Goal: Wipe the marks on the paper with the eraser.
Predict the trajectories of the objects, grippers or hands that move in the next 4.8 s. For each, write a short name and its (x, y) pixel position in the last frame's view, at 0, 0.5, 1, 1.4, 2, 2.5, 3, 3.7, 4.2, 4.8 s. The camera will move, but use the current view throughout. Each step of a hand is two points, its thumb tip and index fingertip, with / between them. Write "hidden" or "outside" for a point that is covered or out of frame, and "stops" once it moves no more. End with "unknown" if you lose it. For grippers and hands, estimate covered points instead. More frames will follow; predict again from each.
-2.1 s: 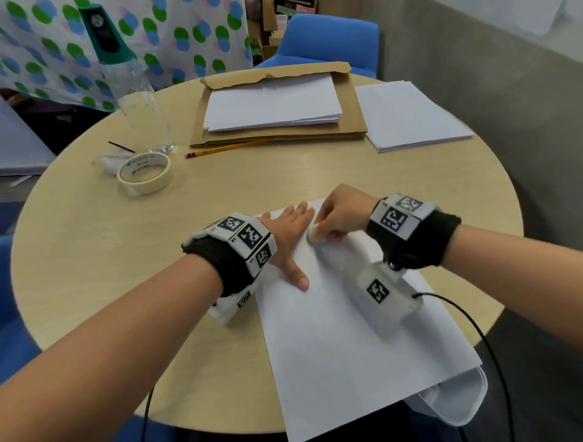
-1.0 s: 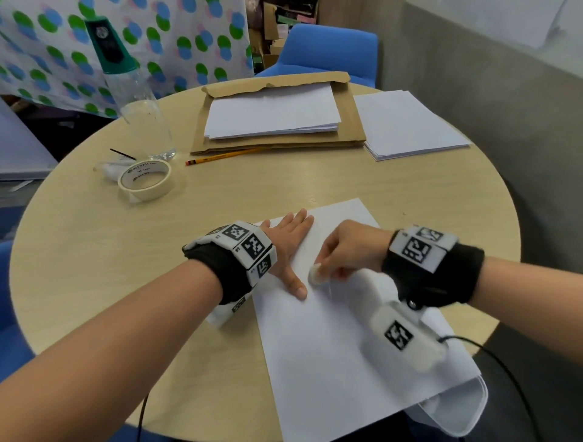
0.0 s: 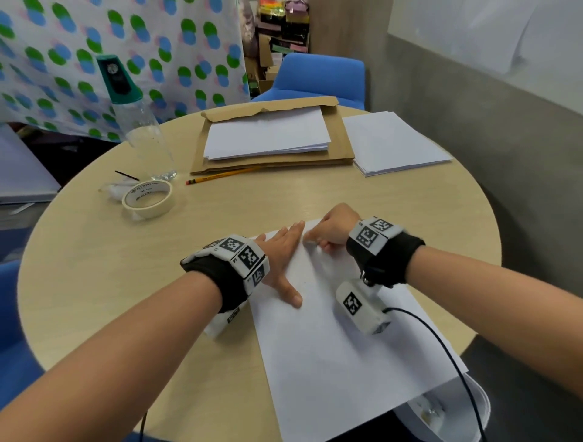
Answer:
small white eraser: (311, 254) (313, 241) (297, 258) (293, 261) (292, 277) (295, 257) (291, 260) (305, 255) (301, 267) (295, 292)
single white paper sheet: (343, 319) (352, 318) (353, 318) (353, 318) (353, 319) (357, 315) stops
left hand: (303, 303)/(302, 220) (279, 299)/(293, 235) (279, 306)/(293, 234) stops
right hand: (306, 241)/(316, 242) (314, 243)/(318, 244) (296, 256)/(301, 255) (292, 266)/(297, 261) (292, 280)/(298, 275) (293, 262)/(298, 258) (290, 264)/(298, 261) (305, 258)/(309, 255) (301, 273)/(306, 269) (293, 296)/(297, 291)

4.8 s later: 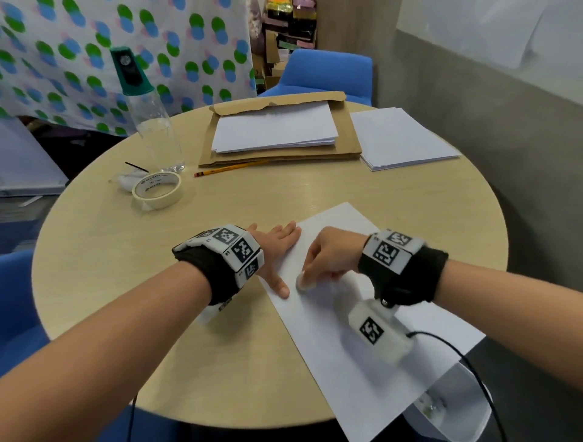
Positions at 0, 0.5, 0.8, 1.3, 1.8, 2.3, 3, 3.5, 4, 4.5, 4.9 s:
small white eraser: (302, 282) (312, 261) (399, 227) (402, 234) (404, 234) (409, 235) (407, 237) (382, 227) (322, 243) (300, 274) (302, 270)
single white paper sheet: (359, 303) (353, 305) (356, 303) (356, 303) (356, 303) (356, 303) (356, 303) (350, 303) (345, 282) stops
left hand: (288, 297)/(299, 227) (289, 295)/(299, 226) (340, 322)/(363, 266) (306, 252)/(297, 212) (298, 247)/(290, 209) (310, 228)/(295, 196) (317, 336)/(332, 290) (317, 317)/(307, 252) (299, 292)/(305, 227) (298, 299)/(307, 226) (298, 299)/(307, 226)
right hand: (300, 285)/(304, 281) (314, 258)/(318, 259) (397, 228)/(382, 222) (410, 239)/(396, 234) (410, 239)/(397, 235) (415, 241)/(400, 237) (404, 237)/(398, 236) (381, 230)/(370, 222) (319, 249)/(322, 250) (304, 279)/(309, 284) (303, 274)/(308, 272)

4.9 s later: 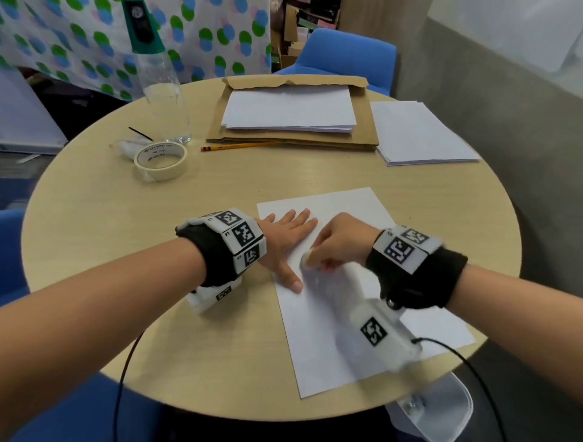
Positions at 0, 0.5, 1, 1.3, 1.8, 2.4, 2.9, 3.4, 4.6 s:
small white eraser: (307, 261) (313, 237) (317, 255) (328, 235) (322, 263) (326, 235) (332, 239) (326, 280) (336, 283)
left hand: (299, 290)/(315, 215) (297, 294)/(316, 215) (297, 294)/(321, 220) (297, 294)/(321, 220) (297, 294)/(322, 221) (297, 294)/(321, 220) (296, 294)/(321, 220) (294, 295)/(321, 220) (323, 299)/(339, 221)
right hand: (308, 265)/(313, 263) (310, 242)/(316, 239) (314, 257)/(320, 259) (323, 236)/(329, 237) (318, 268)/(324, 267) (320, 242)/(326, 240) (327, 244)/(330, 242) (326, 285)/(330, 282) (333, 287)/(342, 288)

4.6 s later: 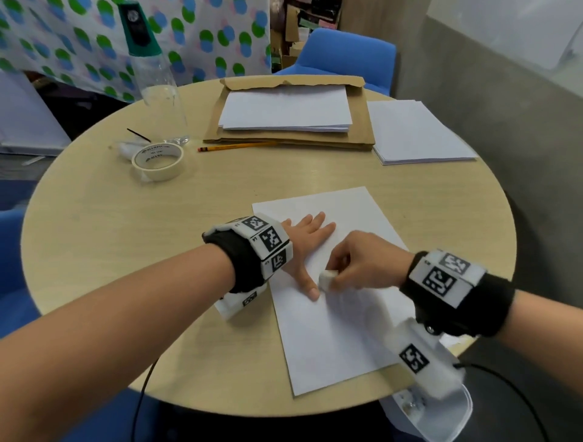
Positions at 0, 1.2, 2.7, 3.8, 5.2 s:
small white eraser: (327, 281) (338, 276) (340, 253) (401, 223) (420, 239)
left hand: (315, 297)/(332, 220) (312, 299)/(339, 224) (331, 294)/(331, 215) (336, 254)/(353, 215) (303, 261)/(318, 236)
right hand: (325, 285)/(333, 286) (335, 278)/(339, 279) (337, 260)/(341, 255) (397, 228)/(390, 222) (428, 246)/(408, 236)

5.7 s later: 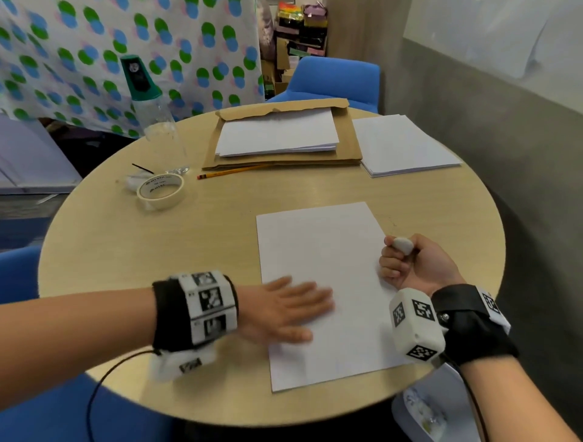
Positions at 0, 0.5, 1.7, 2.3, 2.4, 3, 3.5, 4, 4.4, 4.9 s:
small white eraser: (403, 245) (404, 246) (337, 274) (323, 270) (315, 304) (323, 288) (322, 313) (342, 288) (338, 288) (348, 313)
left hand: (309, 333)/(328, 297) (298, 264)/(293, 234) (303, 317)/(328, 247) (302, 328)/(331, 249) (301, 329)/(329, 248) (300, 329)/(332, 248) (299, 329)/(332, 249) (299, 331)/(340, 256) (315, 333)/(346, 258) (315, 335)/(343, 254)
right hand: (411, 253)/(393, 243) (412, 251)/(394, 242) (337, 269)/(330, 273) (323, 276)/(328, 279) (317, 305)/(325, 312) (324, 289)/(337, 298) (324, 313)/(339, 320) (346, 284)/(357, 293) (340, 291)/(350, 298) (347, 311)/(335, 316)

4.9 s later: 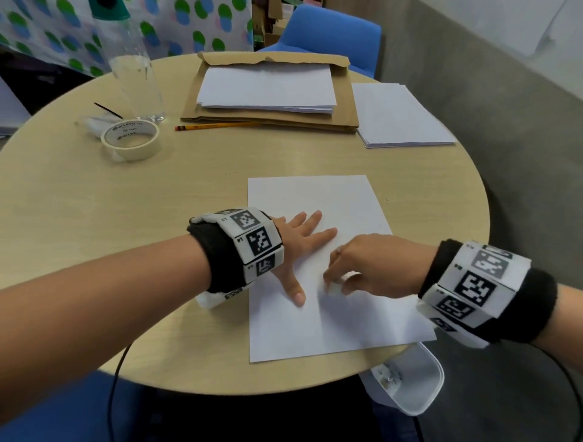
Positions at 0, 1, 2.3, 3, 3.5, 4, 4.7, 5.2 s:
small white eraser: (335, 284) (331, 283) (392, 262) (376, 258) (370, 286) (368, 268) (341, 273) (348, 269)
left hand: (299, 305)/(333, 225) (297, 306)/(336, 228) (334, 296)/(356, 225) (345, 302)/(369, 225) (345, 303)/(370, 225) (345, 303)/(369, 225) (321, 288)/(362, 226) (323, 288)/(364, 226)
right hand: (335, 283)/(322, 287) (333, 288)/(346, 290) (386, 264)/(391, 264) (370, 259)/(379, 258) (367, 290)/(379, 288) (366, 268)/(375, 268) (343, 273)/(351, 275) (348, 269)/(356, 269)

